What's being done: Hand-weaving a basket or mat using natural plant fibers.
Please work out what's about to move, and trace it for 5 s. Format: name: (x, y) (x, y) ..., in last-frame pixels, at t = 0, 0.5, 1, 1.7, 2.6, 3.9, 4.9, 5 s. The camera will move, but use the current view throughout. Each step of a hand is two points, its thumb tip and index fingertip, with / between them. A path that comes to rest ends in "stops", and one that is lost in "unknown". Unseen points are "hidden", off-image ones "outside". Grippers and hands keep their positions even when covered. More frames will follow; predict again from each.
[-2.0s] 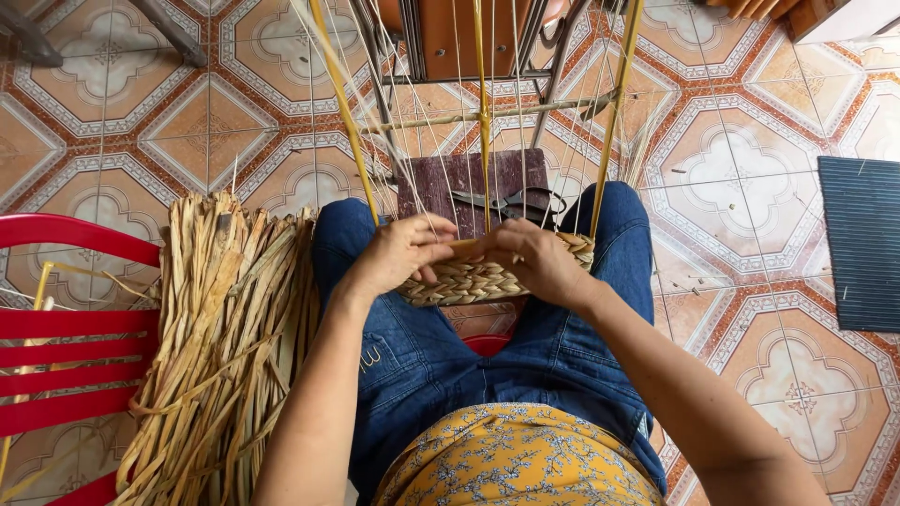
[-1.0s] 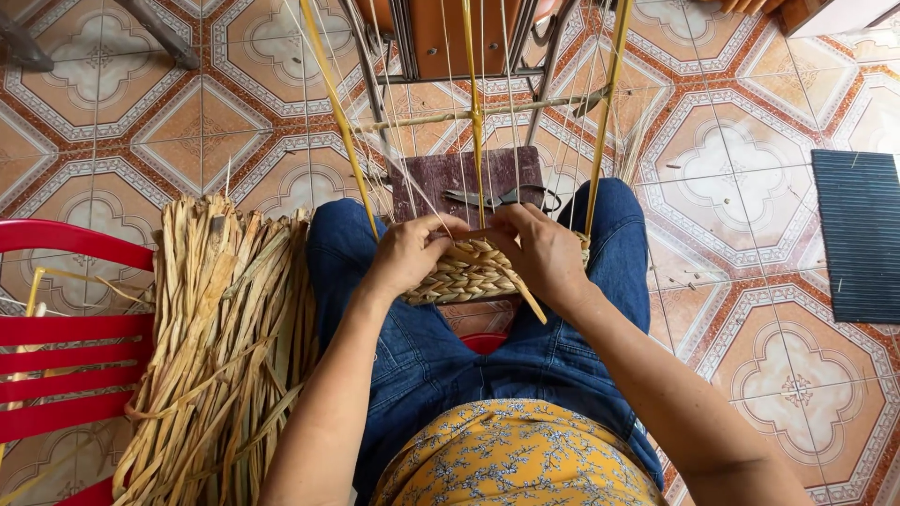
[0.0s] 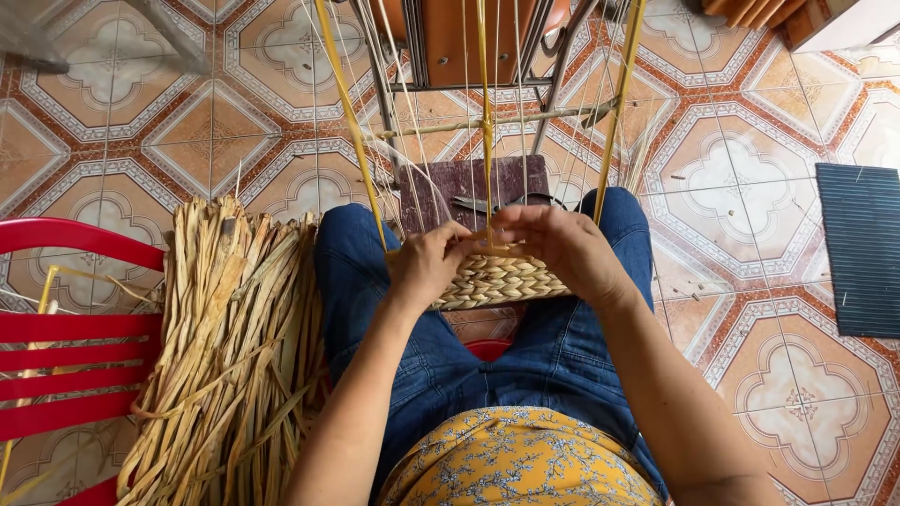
short golden fiber strand: (489, 250) (457, 202) (492, 250) (492, 245) (494, 240) (495, 257) (515, 268) (517, 267)
left hand: (471, 246)/(471, 241) (465, 234)/(465, 232) (474, 236)/(478, 233) (483, 252)/(480, 234) (484, 236)/(492, 232) (344, 241)/(346, 236) (479, 235)/(475, 235) (476, 233)/(468, 248)
right hand: (534, 217)/(507, 221) (485, 242)/(480, 238) (519, 248)/(532, 245) (505, 245)/(505, 233) (514, 237)/(519, 231) (519, 249)/(523, 242) unknown

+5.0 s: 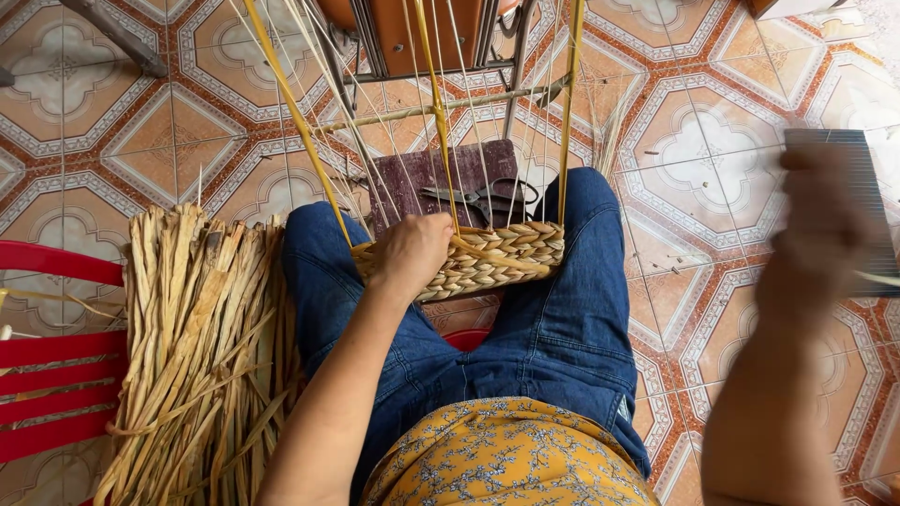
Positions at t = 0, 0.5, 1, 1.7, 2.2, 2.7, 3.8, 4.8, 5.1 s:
short golden fiber strand: (492, 259) (473, 244) (465, 243) (469, 247) (492, 229) (485, 223) (498, 196) (489, 239) (493, 235)
long pale fiber strand: (872, 277) (616, 261) (601, 261) (602, 260) (616, 261) (566, 295) (564, 306) (609, 288) (617, 272)
left hand: (448, 227)/(442, 243) (451, 225)/(452, 231) (439, 214)/(450, 221) (446, 229)/(451, 240) (466, 254)/(474, 231) (465, 233)/(469, 231) (470, 228)/(475, 223) (473, 222)/(474, 218) (490, 232)/(483, 233)
right hand: (726, 220)/(709, 207) (476, 225)/(481, 220) (472, 219)/(477, 215) (467, 223)/(466, 217) (505, 251)/(505, 243) (503, 230)/(493, 212) (501, 221)/(499, 184) (495, 257)/(499, 237) (505, 242)/(504, 227)

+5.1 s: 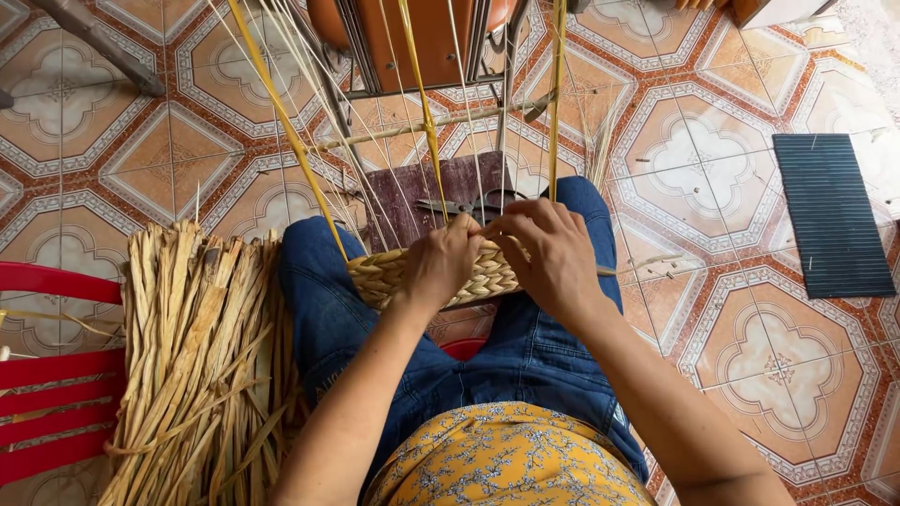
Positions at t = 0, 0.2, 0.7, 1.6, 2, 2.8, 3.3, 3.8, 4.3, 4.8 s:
short golden fiber strand: (485, 239) (490, 247) (490, 256) (491, 257) (511, 231) (512, 224) hidden hidden hidden hidden
long pale fiber strand: (607, 271) (556, 216) (570, 208) (576, 249) (618, 257) (629, 257) (625, 266) (620, 267) (619, 266) (612, 265)
long tan fiber strand: hidden hidden hidden hidden hidden hidden hidden hidden (202, 282) (333, 328)
left hand: (483, 236)/(476, 237) (476, 234)/(470, 233) (479, 238)/(479, 231) (464, 226)/(455, 213) (500, 237)/(501, 229) (498, 226)/(506, 220) (497, 212)/(502, 213) (240, 241)/(229, 231) (197, 297)/(200, 299) (486, 254)/(483, 255)
right hand: (496, 245)/(496, 231) (501, 239)/(498, 225) (562, 217)/(548, 222) (539, 244)/(554, 238) (525, 234)/(521, 225) (517, 230)/(523, 213) (524, 227)/(533, 226) (525, 230)/(533, 228) (523, 230)/(531, 227) (519, 269)/(510, 242)

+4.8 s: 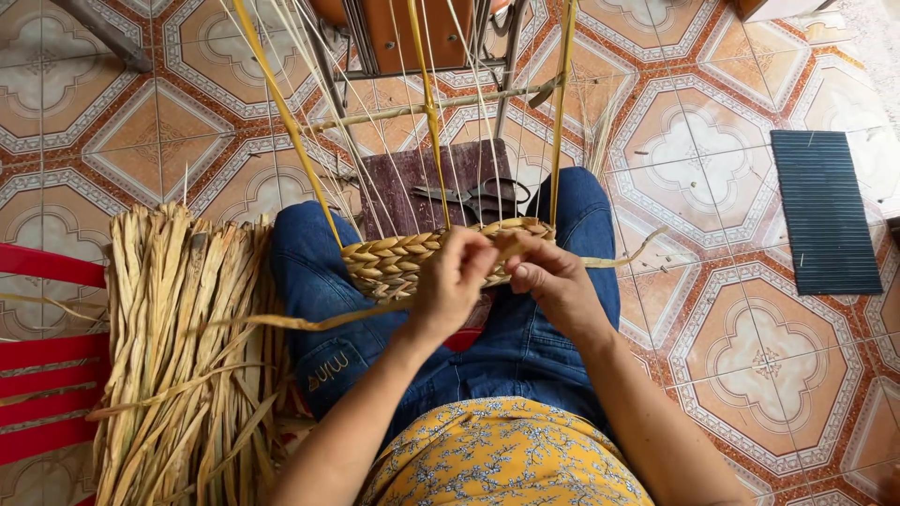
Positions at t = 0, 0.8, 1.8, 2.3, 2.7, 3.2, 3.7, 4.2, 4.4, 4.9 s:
long pale fiber strand: (616, 261) (594, 259) (623, 245) (615, 211) (549, 170) (571, 236) (575, 229) (620, 237) (564, 238) (565, 247)
long tan fiber strand: (330, 322) (694, 276) (628, 241) (628, 230) (632, 245) (580, 274) (573, 270) (634, 259) (643, 198) (602, 146)
left hand: (488, 248)/(485, 249) (508, 219)/(505, 216) (502, 216)/(494, 214) (512, 219)/(504, 220) (507, 231)/(509, 224) (513, 223)/(514, 223) (503, 212)/(502, 208) (533, 241)/(530, 227) (533, 222)/(523, 220) (525, 226)/(524, 219)
right hand: (522, 263)/(512, 236) (632, 208)/(634, 191) (519, 236)/(530, 225) (530, 236)/(527, 220) (539, 192)/(534, 187) (578, 216)/(569, 196) (569, 227)/(576, 223) (541, 241)/(541, 229) (548, 229)/(551, 216) (561, 192)/(556, 189)

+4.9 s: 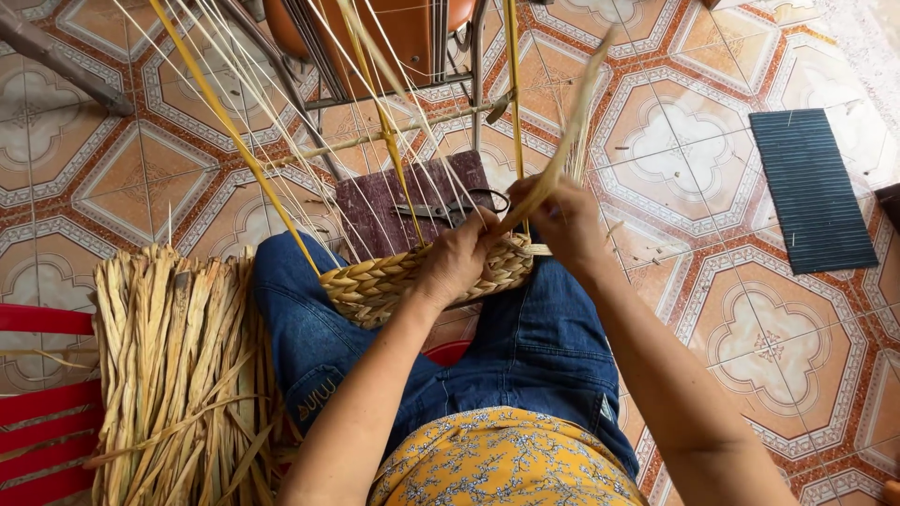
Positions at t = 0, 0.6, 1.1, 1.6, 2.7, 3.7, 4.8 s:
long pale fiber strand: (540, 250) (561, 250) (556, 244) (558, 232) (572, 182) (517, 193) (496, 121)
long tan fiber strand: (562, 148) (630, 188) (570, 220) (668, 195) (570, 248) (607, 239) (658, 306)
left hand: (497, 233)/(496, 226) (509, 225)/(513, 216) (486, 212)/(485, 202) (526, 235)/(521, 234) (511, 207)/(511, 202) (526, 218)/(527, 213) (529, 194)/(515, 194)
right hand: (527, 197)/(522, 194) (555, 215)/(551, 202) (563, 229)/(567, 224) (562, 216)/(578, 209) (581, 192)/(583, 185) (546, 238)/(549, 231) (532, 228)/(523, 208)

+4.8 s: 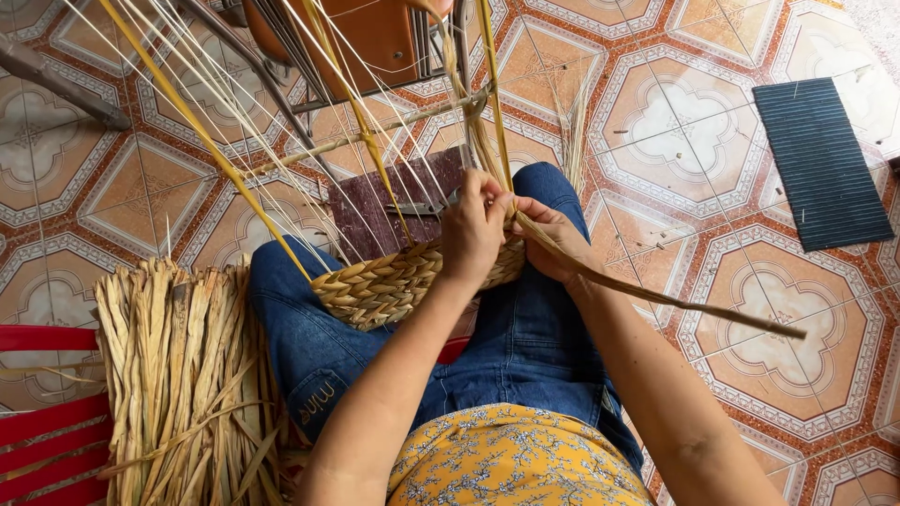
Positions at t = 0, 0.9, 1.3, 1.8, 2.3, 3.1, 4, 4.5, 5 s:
long pale fiber strand: (471, 119) (468, 215) (510, 103) (389, 257) (336, 258) (374, 308) (340, 273) (480, 130) (458, 152)
long tan fiber strand: (647, 295) (473, 360) (464, 360) (463, 357) (407, 309) (383, 193) (354, 202) (368, 217) (377, 249)
left hand: (509, 190)/(495, 191) (473, 262)/(479, 257) (501, 219)/(494, 217) (464, 249)/(459, 227) (428, 252)/(439, 264) (483, 237)/(492, 218) (434, 251)/(438, 234) (455, 215)/(440, 197) (464, 219)/(459, 219)
right hand: (517, 223)/(507, 204) (504, 220)/(498, 204) (507, 208)/(503, 200) (493, 209)/(496, 204) (484, 233)/(477, 215) (477, 215)/(473, 210) (461, 232)/(457, 213) (473, 211)/(472, 206) (469, 207)/(467, 203)

